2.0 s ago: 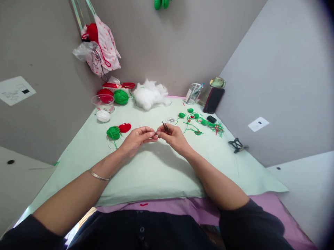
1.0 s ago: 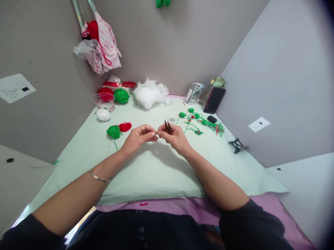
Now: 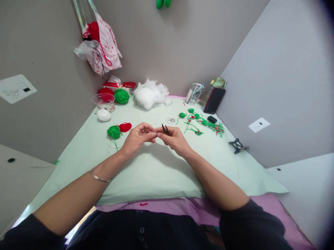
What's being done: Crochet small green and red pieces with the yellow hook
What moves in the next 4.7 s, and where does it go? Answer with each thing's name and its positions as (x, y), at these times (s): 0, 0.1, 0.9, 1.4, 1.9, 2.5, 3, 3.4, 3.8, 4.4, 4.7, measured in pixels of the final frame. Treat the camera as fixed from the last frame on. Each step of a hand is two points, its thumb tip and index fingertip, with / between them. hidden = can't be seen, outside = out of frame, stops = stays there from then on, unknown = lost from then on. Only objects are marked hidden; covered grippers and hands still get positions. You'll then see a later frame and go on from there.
orange thread snips: (166, 132) (168, 133) (167, 129) (165, 130) (164, 131) (163, 132) (162, 132) (166, 131) (167, 130) (162, 132) (156, 138)
left hand: (158, 133)/(153, 132) (158, 133)/(153, 131) (156, 131)/(155, 132) (157, 132)/(155, 133) (157, 133)/(156, 135) (155, 134)/(153, 135) (152, 136)/(153, 139) (155, 132)/(154, 134) (155, 129)/(152, 132) (152, 127)/(151, 125) (149, 124)/(148, 124)
right hand: (156, 134)/(152, 134) (157, 133)/(153, 133) (156, 131)/(157, 133) (157, 132)/(157, 134) (157, 132)/(157, 135) (155, 134)/(157, 136) (154, 135)/(156, 137) (157, 130)/(158, 134) (159, 127)/(159, 131) (157, 133)/(154, 130) (156, 142)/(151, 140)

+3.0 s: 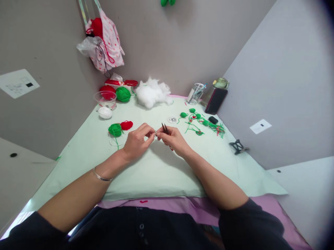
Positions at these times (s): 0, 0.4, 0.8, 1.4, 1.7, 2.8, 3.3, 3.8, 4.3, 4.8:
orange thread snips: (166, 131) (170, 130) (170, 129) (165, 131) (159, 136) (154, 121) stops
yellow crochet hook: hidden hidden (159, 133) (159, 133) (159, 133) (159, 133) (159, 133) (158, 135) (160, 131) (162, 126)
left hand: (154, 135)/(155, 138) (157, 130)/(155, 132) (156, 128)/(154, 130) (154, 126)/(153, 124) (150, 122)/(149, 123) (154, 125)/(151, 124) (156, 128)/(154, 125) (158, 134)/(158, 129) stops
right hand: (156, 133)/(157, 135) (158, 129)/(159, 132) (160, 126)/(160, 130) (158, 132)/(155, 128) (157, 141)/(152, 139) (163, 134)/(161, 133) (164, 134)/(159, 127) (160, 138)/(157, 138) (162, 129)/(159, 126) (161, 126)/(158, 129)

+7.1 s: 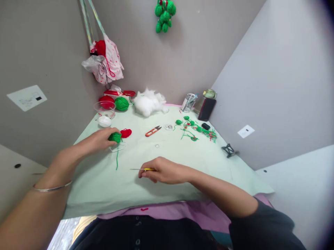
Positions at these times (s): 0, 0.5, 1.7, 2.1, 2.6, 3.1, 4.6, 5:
yellow crochet hook: (149, 169) (149, 132) (166, 135) (176, 115) (162, 112) (158, 114) (174, 140) (166, 139)
loose green yarn ball: (115, 138) (133, 124) (152, 136) (148, 115) (128, 118) stops
left hand: (118, 142)/(121, 136) (138, 129)/(136, 120) (155, 142)/(156, 135) (136, 115)/(134, 114) (149, 121)/(148, 120) (145, 117)/(143, 117) (136, 142)/(136, 138) (159, 150)/(156, 154)
right hand: (144, 174)/(141, 180) (136, 132)/(140, 137) (159, 134)/(158, 134) (164, 111)/(167, 117) (153, 112)/(149, 110) (148, 115)/(143, 113) (167, 138)/(165, 145) (155, 137)/(152, 145)

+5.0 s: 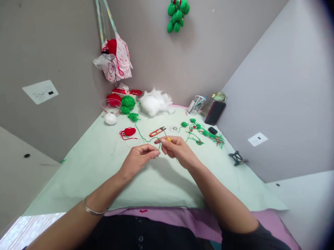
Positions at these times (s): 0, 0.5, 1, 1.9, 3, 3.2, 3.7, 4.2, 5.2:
yellow crochet hook: (169, 141) (166, 148) (173, 156) (174, 159) (175, 159) (180, 164) (191, 163) (186, 168) (185, 173)
small metal ring: (161, 149) (161, 153) (160, 157) (163, 160) (161, 159) (157, 155) (159, 159) (159, 159) (161, 161)
left hand: (161, 152)/(158, 156) (150, 146)/(147, 148) (160, 157)/(160, 154) (163, 170)/(169, 155) (161, 158)/(158, 146) (157, 155)/(154, 142) (159, 158)/(156, 142) (158, 159)/(155, 142) (161, 162)/(158, 145)
right hand: (159, 138)/(155, 145) (161, 150)/(160, 151) (163, 154)/(161, 158) (161, 158)/(162, 160) (167, 154)/(160, 155) (189, 149)/(172, 157) (180, 162)/(180, 159) (174, 165)/(171, 160) (169, 169)/(162, 165)

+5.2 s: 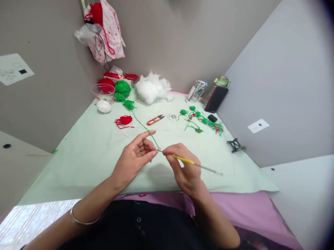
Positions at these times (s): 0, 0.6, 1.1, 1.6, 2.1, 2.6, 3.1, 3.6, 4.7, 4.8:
yellow crochet hook: (184, 160) (194, 159) (187, 163) (178, 156) (183, 163) (178, 144) (182, 149) (194, 147) (211, 152) (208, 152)
small metal ring: (159, 149) (160, 155) (160, 156) (161, 161) (160, 163) (160, 165) (161, 161) (168, 152) (176, 151) (175, 151)
left hand: (158, 150)/(156, 132) (160, 155)/(161, 137) (160, 157)/(161, 138) (160, 162)/(165, 142) (161, 162)/(165, 142) (160, 164)/(168, 144) (162, 162)/(162, 137) (171, 154)/(163, 142) (175, 149)/(176, 135) (176, 150)/(176, 134)
right hand: (167, 156)/(159, 153) (175, 156)/(169, 155) (170, 161)/(162, 161) (166, 158)/(161, 160) (168, 163)/(161, 165) (170, 146)/(166, 154) (172, 152)/(166, 152) (180, 145)/(175, 144) (193, 147)/(185, 145) (191, 147)/(183, 145)

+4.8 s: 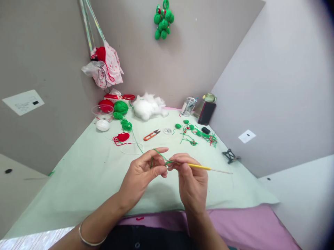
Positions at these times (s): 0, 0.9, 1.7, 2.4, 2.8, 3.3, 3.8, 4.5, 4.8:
yellow crochet hook: (197, 166) (178, 195) (193, 159) (185, 183) (192, 164) (194, 161) (191, 161) (193, 170) (199, 166)
small metal ring: (169, 167) hidden (163, 167) (162, 167) (161, 167) (160, 167) (165, 171) (165, 169) (160, 163)
left hand: (169, 166)/(168, 151) (168, 163)/(168, 151) (163, 161)/(164, 150) (168, 170)/(164, 148) (162, 162)/(162, 150) (160, 165)/(166, 154) (166, 166)/(167, 157) (166, 169)/(163, 150) (162, 162)/(165, 154)
right hand: (183, 162)/(175, 161) (167, 170)/(162, 165) (182, 158)/(174, 161) (169, 169)/(162, 165) (181, 161)/(175, 162) (186, 158)/(179, 160) (182, 161)/(174, 164) (175, 167)/(168, 164) (185, 163)/(178, 161)

